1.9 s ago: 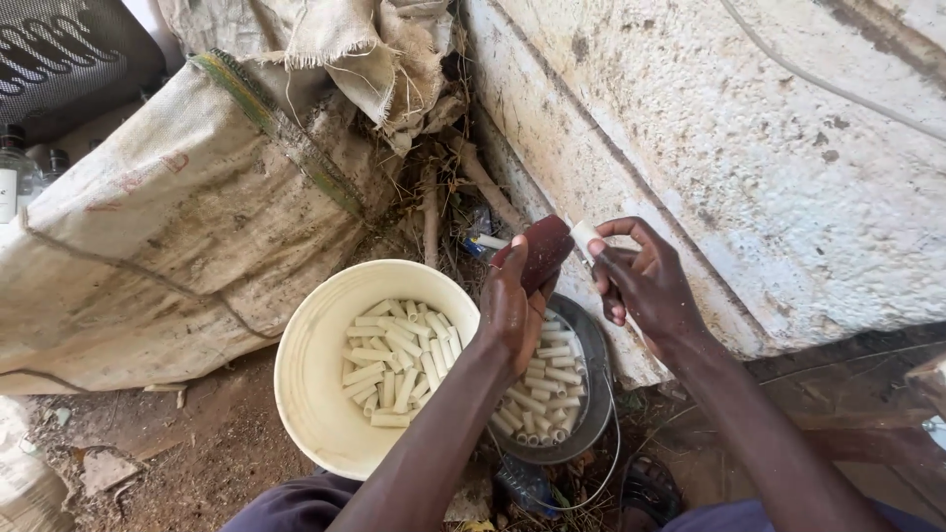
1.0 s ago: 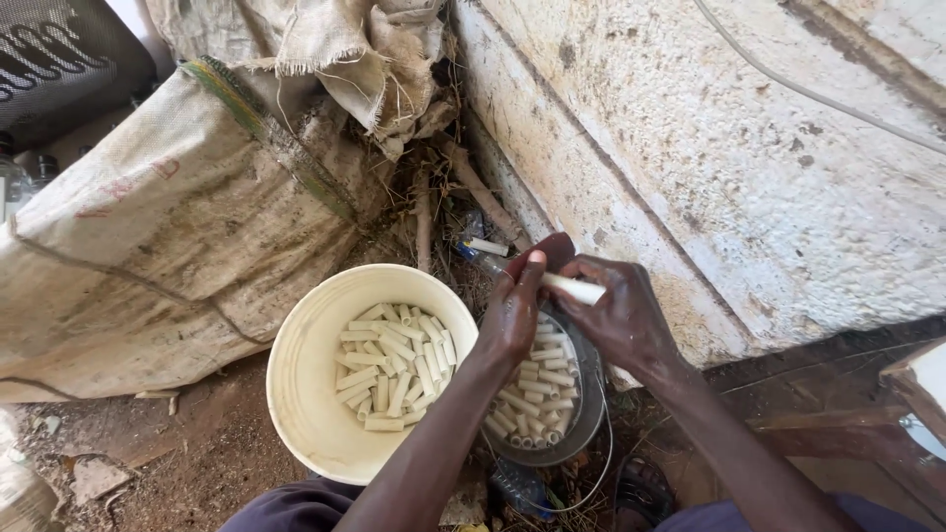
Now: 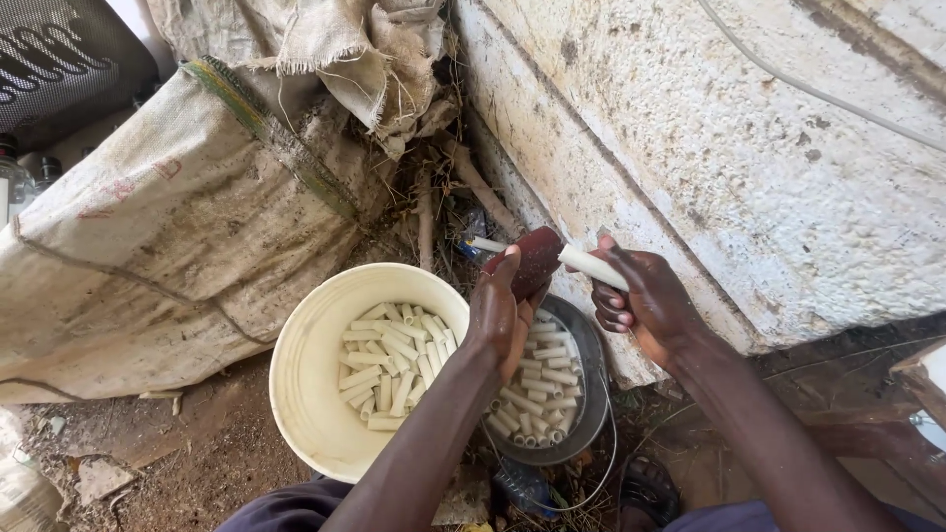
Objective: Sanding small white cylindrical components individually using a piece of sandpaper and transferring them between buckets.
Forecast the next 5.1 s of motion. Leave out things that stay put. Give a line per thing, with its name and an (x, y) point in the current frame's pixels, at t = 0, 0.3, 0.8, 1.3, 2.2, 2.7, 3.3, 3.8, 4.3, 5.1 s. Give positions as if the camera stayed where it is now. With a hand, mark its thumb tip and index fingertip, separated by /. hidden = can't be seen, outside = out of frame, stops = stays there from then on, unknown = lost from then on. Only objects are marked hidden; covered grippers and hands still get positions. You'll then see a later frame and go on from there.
dark red piece of sandpaper: (534, 259) (535, 258) (538, 257) (531, 249) (536, 251) (546, 249) (555, 260) (551, 257) (542, 245) hidden
small white cylindrical tube: (594, 267) (582, 265) (585, 260) (557, 286) (574, 270) (575, 275) (601, 259) (617, 253) (566, 281) hidden
left hand: (510, 253)/(519, 256) (509, 255)/(533, 250) (516, 251)/(538, 243) (507, 250)/(539, 244) (514, 251)/(545, 249) (537, 246)/(541, 248) (542, 258)/(540, 261) (535, 251)/(532, 256) (525, 244)/(527, 245) (541, 387)/(542, 399)
right hand: (611, 242)/(587, 267) (570, 273)/(567, 273) (573, 255)/(583, 254) (531, 298)/(540, 298) (564, 265)/(563, 283) (561, 286)/(559, 298) (590, 253)/(593, 270) (619, 225)/(602, 274) (564, 291)/(566, 290) (543, 377)/(553, 375)

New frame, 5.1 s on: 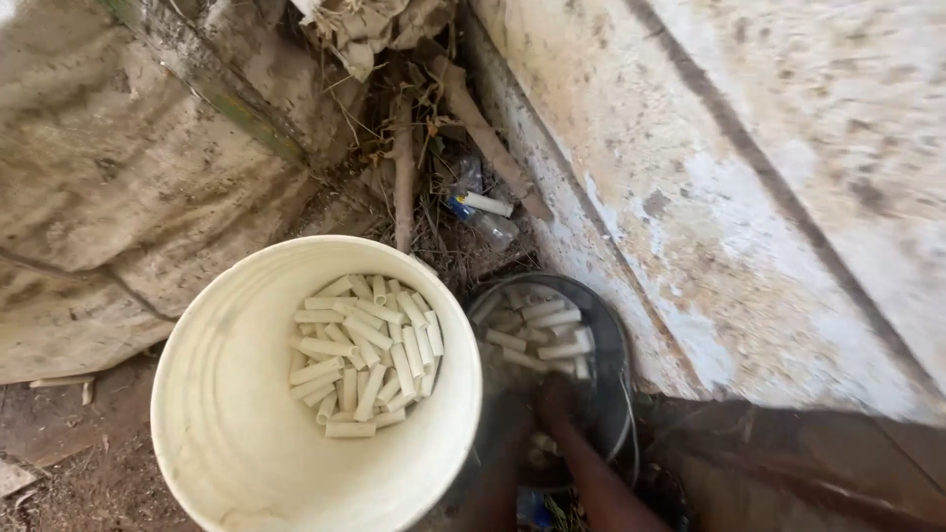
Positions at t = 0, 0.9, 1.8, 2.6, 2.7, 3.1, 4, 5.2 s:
dark red piece of sandpaper: hidden hidden (547, 297) (560, 291) (559, 287) (556, 279) (550, 287) (542, 280)
small white cylindrical tube: hidden (570, 333) (563, 298) (581, 271) (586, 266) (581, 261) (565, 280) (557, 292)
left hand: (533, 398)/(534, 410) (542, 352)/(539, 355) (543, 278)/(554, 269) (546, 281)/(570, 255) (535, 293)/(560, 267) (521, 300)/(533, 276) (536, 275)/(569, 259) (546, 279)/(587, 276)
right hand: (536, 387)/(546, 385) (572, 325)/(555, 321) (572, 273)/(574, 266) (593, 238)/(597, 234) (596, 231)/(598, 228) (596, 233)/(585, 224) (555, 287)/(557, 282) (584, 252)/(585, 244)

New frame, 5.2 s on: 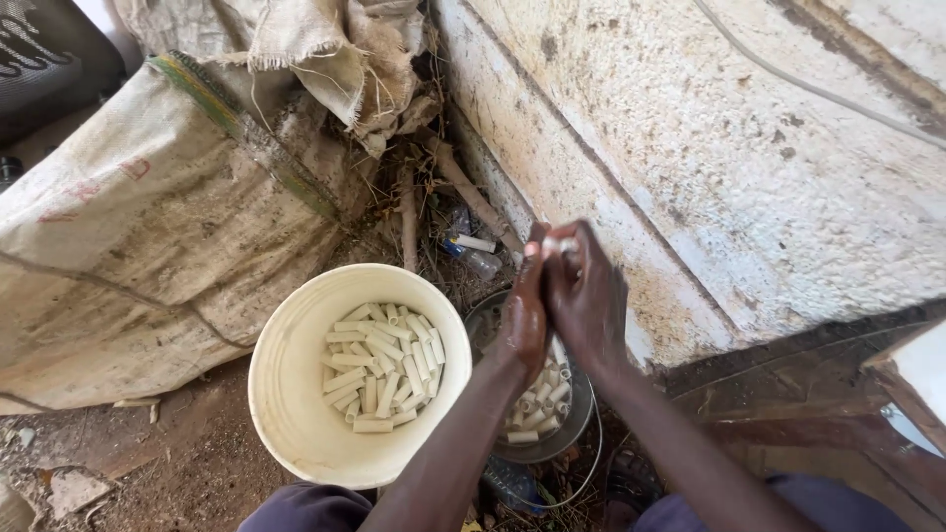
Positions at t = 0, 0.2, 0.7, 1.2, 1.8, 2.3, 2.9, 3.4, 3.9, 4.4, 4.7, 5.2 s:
dark red piece of sandpaper: (538, 251) (550, 248) (534, 250) (538, 251) (530, 244) (548, 258) (526, 254) (531, 259) (520, 268) (528, 251) (525, 248) (513, 244)
small white cylindrical tube: (553, 263) (565, 245) (566, 239) (572, 242) (538, 277) (588, 244) (554, 246) (549, 248) (532, 259) (593, 252) (577, 244) (540, 252)
left hand: (542, 249)/(582, 246) (556, 255)/(571, 231) (498, 251)/(549, 229) (512, 274)/(540, 235) (516, 251)/(554, 249) (530, 274)/(557, 248) (508, 257)/(539, 217) (508, 234)/(556, 218) (515, 266)/(541, 248) (516, 259)/(534, 227) (515, 260)/(524, 232) (519, 247)/(533, 225)
right hand: (579, 222)/(580, 213) (568, 227)/(560, 218) (591, 217)/(585, 207) (596, 215)/(577, 215) (538, 263)/(534, 264) (602, 214)/(593, 208) (565, 223)/(548, 212) (553, 257)/(529, 239) (534, 251)/(514, 238) (597, 229)/(568, 216) (587, 233)/(566, 218) (541, 255)/(537, 200)

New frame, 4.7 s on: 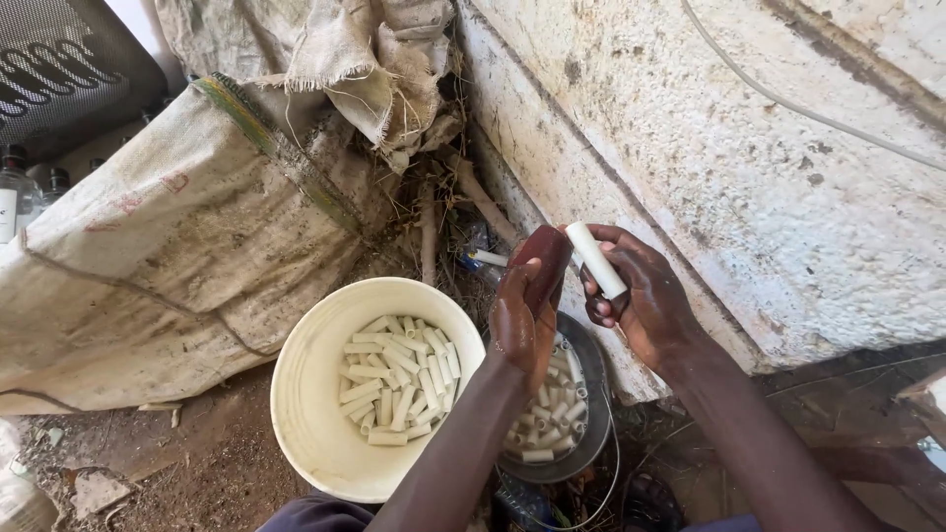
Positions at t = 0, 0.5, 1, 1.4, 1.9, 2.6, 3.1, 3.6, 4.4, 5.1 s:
dark red piece of sandpaper: (544, 263) (532, 259) (545, 266) (571, 285) (566, 282) (542, 264) (560, 271) (573, 289) (547, 276) (551, 269)
small white cylindrical tube: (596, 260) (560, 268) (563, 272) (587, 281) (581, 269) (589, 259) (585, 264) (583, 305) (602, 262) (582, 258)
left hand: (534, 275)/(543, 247) (538, 262)/(552, 241) (529, 253)/(578, 248) (565, 258)/(583, 235) (556, 271)/(575, 250) (532, 288)/(539, 250) (533, 287)/(559, 246) (576, 274)/(588, 248) (520, 267)/(542, 247) (520, 287)/(551, 247)
right hand: (606, 249)/(585, 234) (561, 270)/(557, 216) (565, 258)/(560, 222) (587, 252)/(587, 247) (583, 255)/(579, 253) (607, 234)/(587, 221) (592, 229)/(592, 231) (583, 268)/(577, 272) (622, 228)/(607, 226) (594, 234)/(593, 224)

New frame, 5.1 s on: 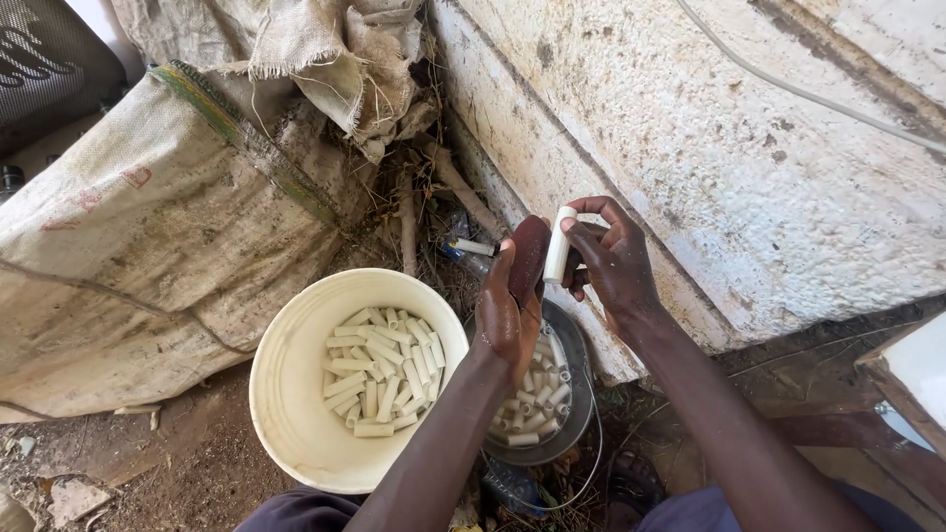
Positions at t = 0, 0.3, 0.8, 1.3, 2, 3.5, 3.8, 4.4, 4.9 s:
dark red piece of sandpaper: (528, 256) (537, 260) (558, 280) (553, 269) (530, 264) (516, 260) (519, 258) (526, 262) (533, 277)
small white cylindrical tube: (559, 244) (562, 248) (570, 262) (565, 260) (571, 240) (583, 249) (569, 249) (539, 289) (540, 309)
left hand: (497, 275)/(528, 234) (516, 269)/(541, 237) (561, 269)/(564, 248) (544, 280)/(549, 263) (506, 293)/(525, 246) (483, 253)/(513, 228) (494, 265)/(521, 228) (547, 247)/(546, 235) (535, 255)/(546, 224)
right hand: (569, 220)/(568, 209) (558, 217)/(568, 212) (573, 229)/(572, 226) (571, 224)/(565, 226) (571, 205)/(567, 191) (602, 213)/(576, 216) (575, 222)/(558, 208) (559, 226)/(568, 224) (526, 280)/(527, 275)

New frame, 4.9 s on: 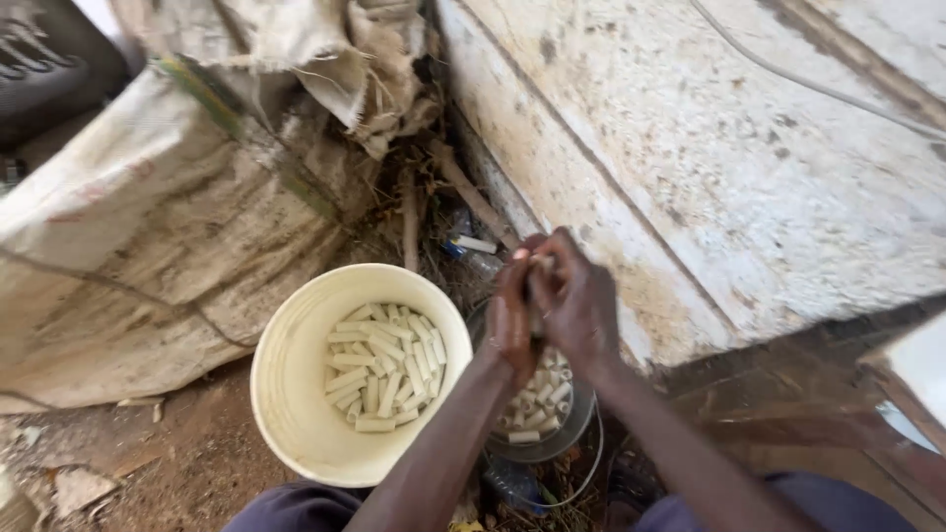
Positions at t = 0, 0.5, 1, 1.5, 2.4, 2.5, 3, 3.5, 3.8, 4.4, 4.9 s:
dark red piece of sandpaper: (531, 262) (533, 255) (523, 247) (525, 238) (554, 251) (541, 253) (535, 247) (538, 244) (537, 247) (561, 252) (530, 244)
small white cylindrical tube: (538, 294) (583, 233) (575, 225) (556, 236) (569, 254) (571, 250) (586, 226) (571, 239) (550, 259) (578, 237) (581, 232)
left hand: (533, 240)/(544, 208) (506, 252)/(539, 235) (501, 244)/(528, 211) (520, 242)/(541, 211) (556, 256)/(554, 227) (555, 247)/(562, 216) (521, 273)/(526, 244) (550, 252)/(566, 219) (545, 237)/(544, 215) (560, 269)/(563, 233) (514, 250)/(527, 227)
right hand: (524, 266)/(525, 260) (586, 192)/(582, 187) (587, 196)/(568, 182) (556, 206)/(565, 202) (573, 221)/(573, 225) (582, 214)/(580, 219) (603, 184)/(588, 185) (559, 195)/(570, 194) (553, 223)/(547, 227) (588, 200)/(587, 206) (586, 192)/(568, 192)

